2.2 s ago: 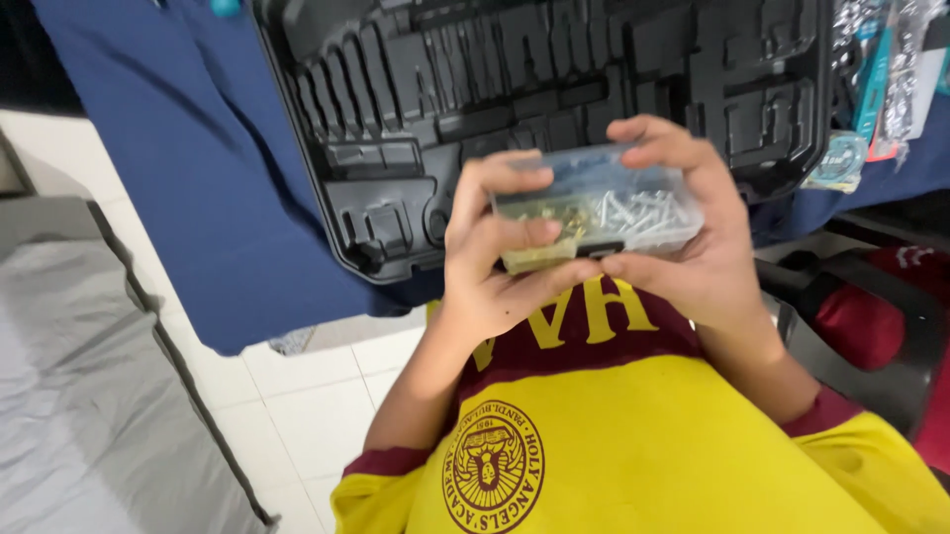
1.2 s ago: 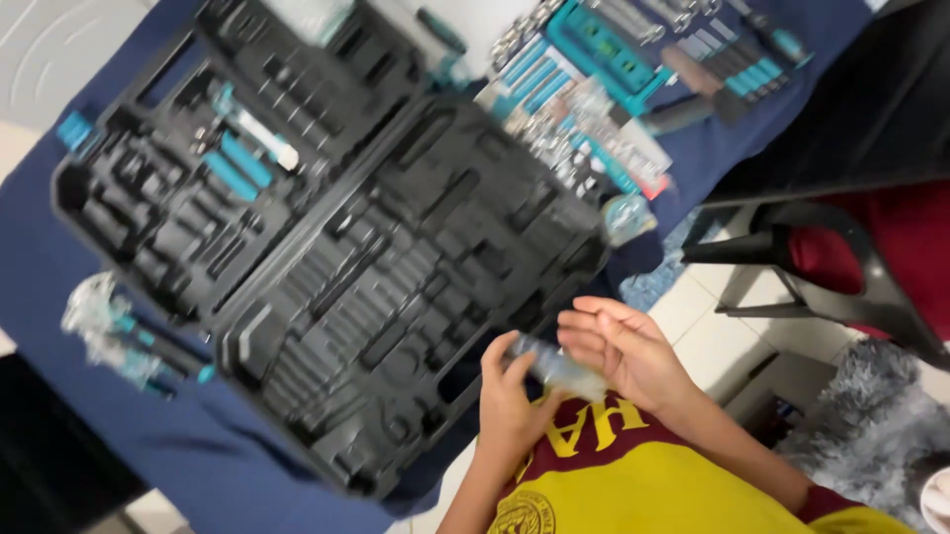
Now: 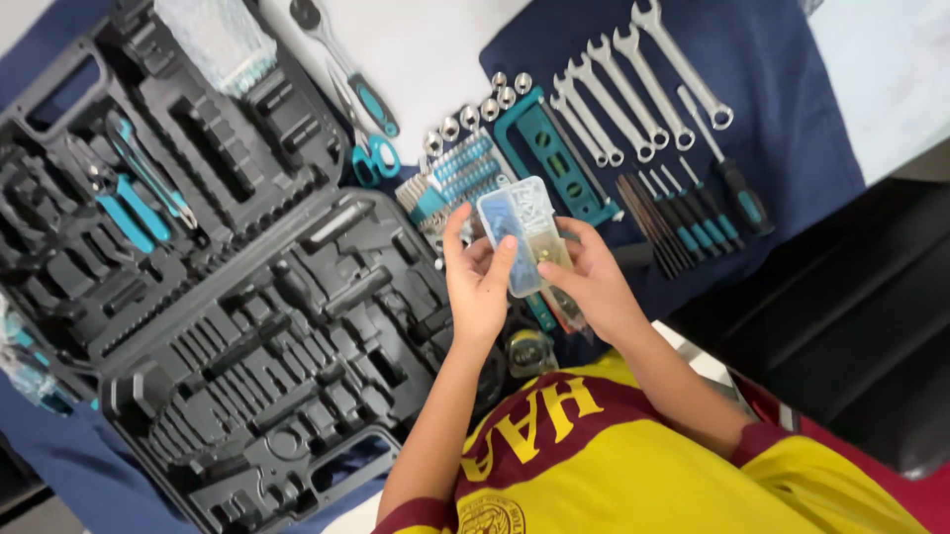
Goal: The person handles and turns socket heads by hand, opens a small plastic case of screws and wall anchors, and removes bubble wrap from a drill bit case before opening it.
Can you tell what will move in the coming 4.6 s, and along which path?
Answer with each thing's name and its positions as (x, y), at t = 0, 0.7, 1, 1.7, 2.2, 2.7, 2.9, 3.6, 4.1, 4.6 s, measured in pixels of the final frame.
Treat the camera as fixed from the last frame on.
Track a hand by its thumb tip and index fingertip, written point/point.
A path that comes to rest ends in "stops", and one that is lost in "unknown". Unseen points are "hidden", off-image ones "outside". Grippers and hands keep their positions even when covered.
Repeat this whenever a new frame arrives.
small clear plastic case of screws and wall anchors: (525, 234) (559, 0) outside outside (401, 35) (377, 17) (382, 23) stops
bubble wrap pouch: (217, 39) (217, 39) (217, 39) (217, 39) (217, 39) (217, 39) (217, 39) (217, 39) (217, 39) outside
left hand: (512, 242)/(477, 205) (525, 84)/(499, 32) (519, 43)/outside (408, 30)/outside (390, 87)/(387, 83) (310, 310)/(303, 304) (289, 349)/(279, 342) (283, 344)/(251, 325) (173, 230)/(159, 219) (163, 194)/(159, 191)
right hand: (547, 264)/(552, 222) outside outside outside (424, 61)/(435, 29) (398, 62)/(400, 17) (331, 224)/(309, 196) (288, 294)/(282, 273) (262, 110)/(260, 94) outside

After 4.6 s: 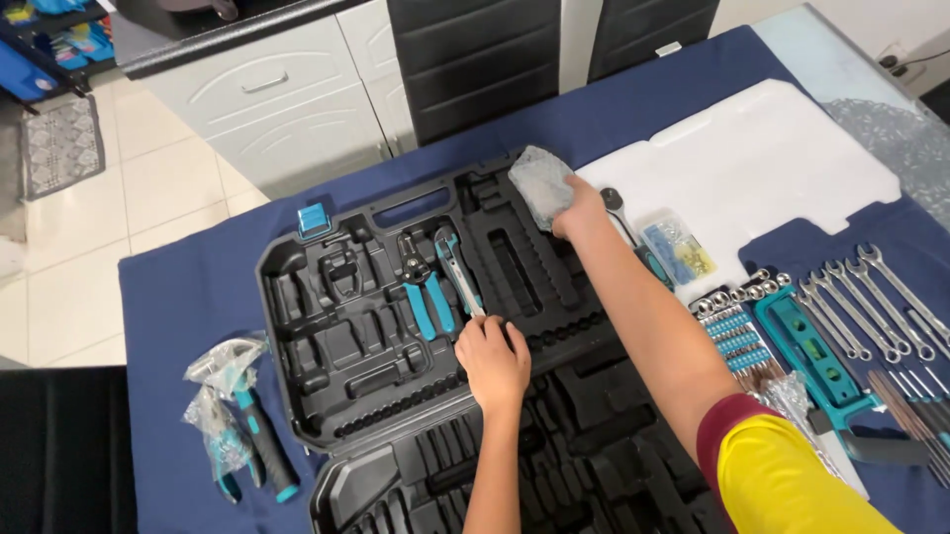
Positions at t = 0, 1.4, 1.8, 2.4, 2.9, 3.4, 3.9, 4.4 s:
bubble wrap pouch: (542, 185) outside outside outside outside outside outside outside
left hand: (509, 324)/(499, 321) outside outside outside outside outside outside outside
right hand: (569, 177)/(569, 199) outside outside outside outside outside outside outside

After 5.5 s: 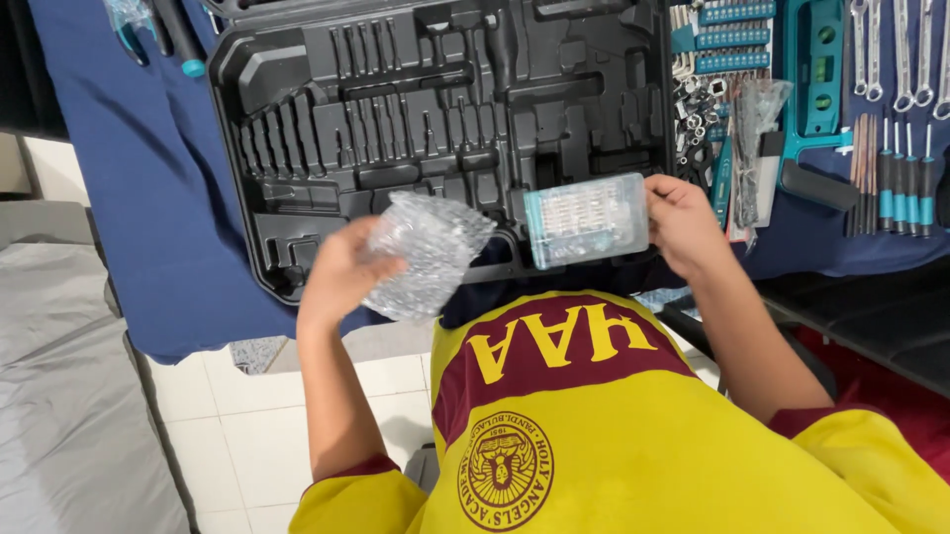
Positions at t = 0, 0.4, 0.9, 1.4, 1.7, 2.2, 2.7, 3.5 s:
bubble wrap pouch: (425, 255) (377, 250) (369, 251) stops
teal drill bit case with clear lid: (586, 220) (506, 206) (500, 195) (501, 189) (502, 189) (502, 188) (503, 190) (493, 199)
left hand: (407, 263)/(395, 230) (438, 216)/(398, 175) (548, 236)/(522, 143) (552, 227)/(522, 140) (552, 227)/(523, 141) (551, 227)/(524, 142) (556, 236)/(521, 141) (478, 234)/(424, 172)
right hand: (637, 192)/(628, 196) (562, 185)/(550, 192) (547, 178)/(532, 178) stops

